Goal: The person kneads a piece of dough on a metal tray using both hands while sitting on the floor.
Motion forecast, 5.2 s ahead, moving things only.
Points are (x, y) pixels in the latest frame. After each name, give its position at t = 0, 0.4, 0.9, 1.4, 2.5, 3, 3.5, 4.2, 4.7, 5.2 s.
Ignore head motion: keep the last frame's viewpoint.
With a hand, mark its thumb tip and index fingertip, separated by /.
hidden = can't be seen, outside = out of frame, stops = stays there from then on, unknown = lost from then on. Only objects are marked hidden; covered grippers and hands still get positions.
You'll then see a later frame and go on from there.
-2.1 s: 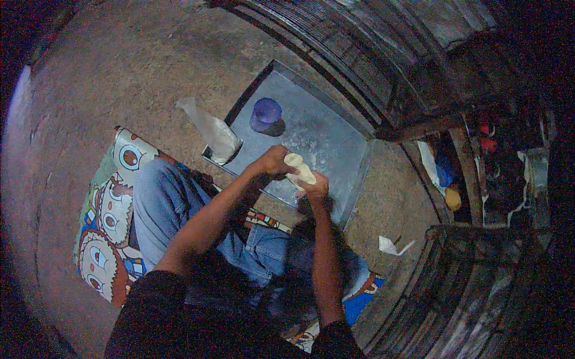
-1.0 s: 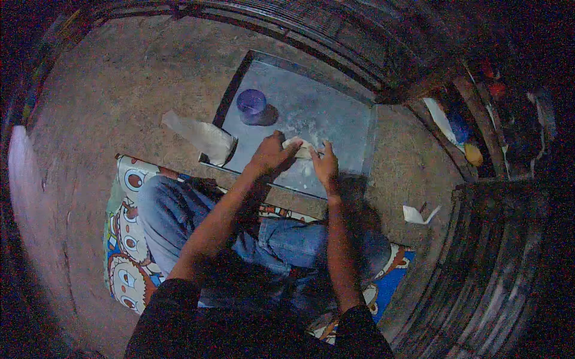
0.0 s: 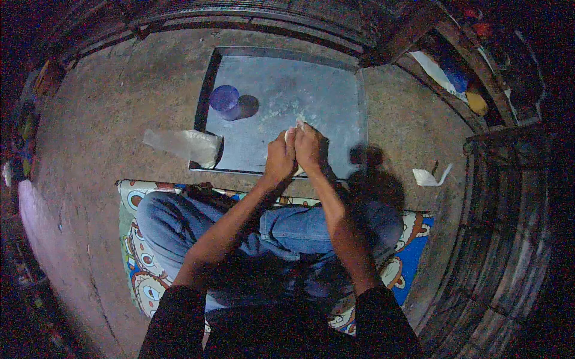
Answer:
pale piece of dough: (293, 140) (292, 144) (292, 138) (294, 136) (269, 131) (287, 130) (283, 128) (280, 140) (284, 139) (278, 146)
left hand: (295, 134)/(294, 136) (290, 122)/(288, 123) (286, 122)/(283, 129) (286, 122)/(281, 122) (251, 104)/(256, 124) (288, 128)/(280, 128) (280, 124)/(278, 130) (269, 110)/(279, 127) (267, 112)/(288, 123) (277, 115)/(276, 132)
right hand: (298, 129)/(299, 126) (302, 119)/(305, 124) (297, 124)/(299, 125) (297, 120)/(300, 120) (288, 124)/(275, 128) (295, 127)/(301, 119) (287, 123)/(293, 119) (288, 118)/(289, 121) (299, 117)/(296, 129) (289, 120)/(291, 126)

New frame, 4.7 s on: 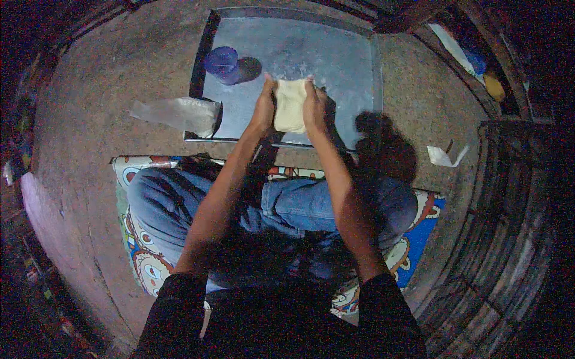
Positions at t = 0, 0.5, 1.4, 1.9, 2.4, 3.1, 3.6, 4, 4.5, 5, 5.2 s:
pale piece of dough: (290, 105) (284, 113) (295, 94) (298, 92) (292, 90) (293, 90) (286, 104) (287, 131) (292, 121) (293, 120) (293, 115)
left hand: (271, 75)/(296, 88) (283, 78)/(281, 97) (291, 87)/(287, 85) (294, 103)/(292, 95) (279, 78)/(276, 83) (273, 72)/(271, 81) (267, 100)/(275, 90) (280, 115)/(283, 108) (284, 102)/(284, 105) (286, 109)/(288, 102) (287, 118)/(285, 108)
right hand: (308, 81)/(304, 94) (296, 84)/(298, 90) (305, 85)/(310, 78) (310, 81)/(313, 81) (302, 84)/(307, 79) (307, 83)/(313, 80) (293, 100)/(292, 88) (293, 109)/(291, 101) (299, 113)/(298, 100) (304, 117)/(301, 106) (299, 119)/(300, 94)

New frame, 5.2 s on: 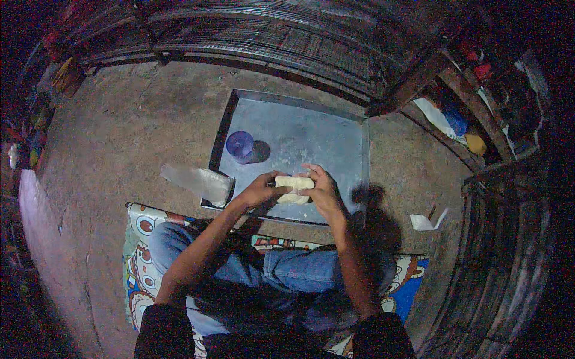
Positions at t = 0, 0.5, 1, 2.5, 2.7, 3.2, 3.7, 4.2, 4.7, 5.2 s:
pale piece of dough: (294, 188) (292, 184) (290, 190) (304, 195) (309, 191) (299, 195) (301, 180) (290, 176) (296, 180) (291, 182)
left hand: (289, 191)/(288, 181) (285, 181)/(288, 177) (287, 198)/(288, 190) (299, 187)/(297, 188) (304, 193)/(299, 184) (299, 199)/(295, 196) (289, 195)/(293, 184) (285, 179)/(287, 167) (293, 190)/(294, 173) (283, 185)/(284, 170)
right hand: (299, 191)/(300, 170) (298, 192)/(295, 177) (298, 199)/(294, 181) (311, 172)/(315, 183) (318, 171)/(321, 175) (307, 175)/(311, 174) (314, 175)/(315, 166) (297, 180)/(295, 163) (297, 181)/(296, 163) (301, 179)/(294, 176)

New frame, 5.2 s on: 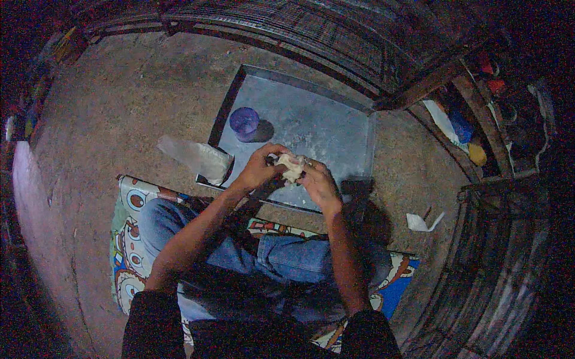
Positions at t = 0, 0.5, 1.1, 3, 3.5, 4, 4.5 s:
pale piece of dough: (291, 167) (301, 179) (305, 175) (293, 171) (297, 177) (293, 180) (288, 167)
left hand: (284, 169)/(286, 154) (292, 192)/(299, 182) (306, 184)/(299, 180) (290, 172)/(286, 166) (296, 175)/(292, 174) (298, 177)/(297, 182) (292, 162)/(289, 164)
right hand: (302, 165)/(295, 161) (308, 158)/(303, 167) (316, 157)/(314, 165) (297, 176)/(302, 165) (310, 155)/(310, 166) (302, 158)/(301, 169) (298, 155)/(300, 161)

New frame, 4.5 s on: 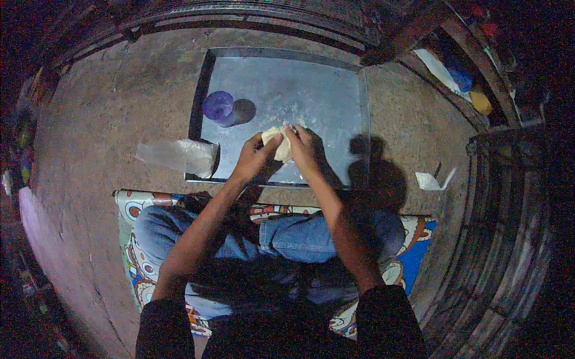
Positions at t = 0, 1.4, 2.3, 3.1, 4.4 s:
pale piece of dough: (278, 144) (280, 160) (281, 144) (282, 136) (271, 147)
left hand: (279, 138)/(278, 140) (278, 140)/(273, 146) (269, 119)/(266, 130) (274, 138)/(270, 136) (260, 112)/(262, 136)
right hand: (286, 129)/(290, 134) (284, 135)/(285, 143) (293, 119)/(297, 131) (293, 128)/(293, 130) (282, 132)/(281, 142)

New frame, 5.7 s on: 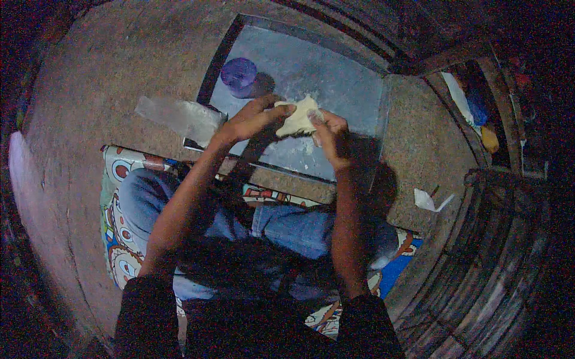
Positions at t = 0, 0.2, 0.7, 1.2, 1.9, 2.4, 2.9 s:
pale piece of dough: (297, 117) (293, 138) (297, 129) (289, 120) (288, 113) (288, 122) (294, 124)
left hand: (290, 110)/(286, 105) (296, 115)/(297, 120) (298, 116)/(292, 123) (289, 116)/(282, 116) (285, 119)/(277, 113) (292, 121)/(287, 116) (289, 123)/(290, 116)
right hand: (308, 116)/(303, 120) (293, 128)/(292, 129) (307, 115)/(306, 115) (291, 123)/(291, 113) (295, 123)/(301, 113) (289, 132)/(296, 121) (302, 124)/(300, 114)

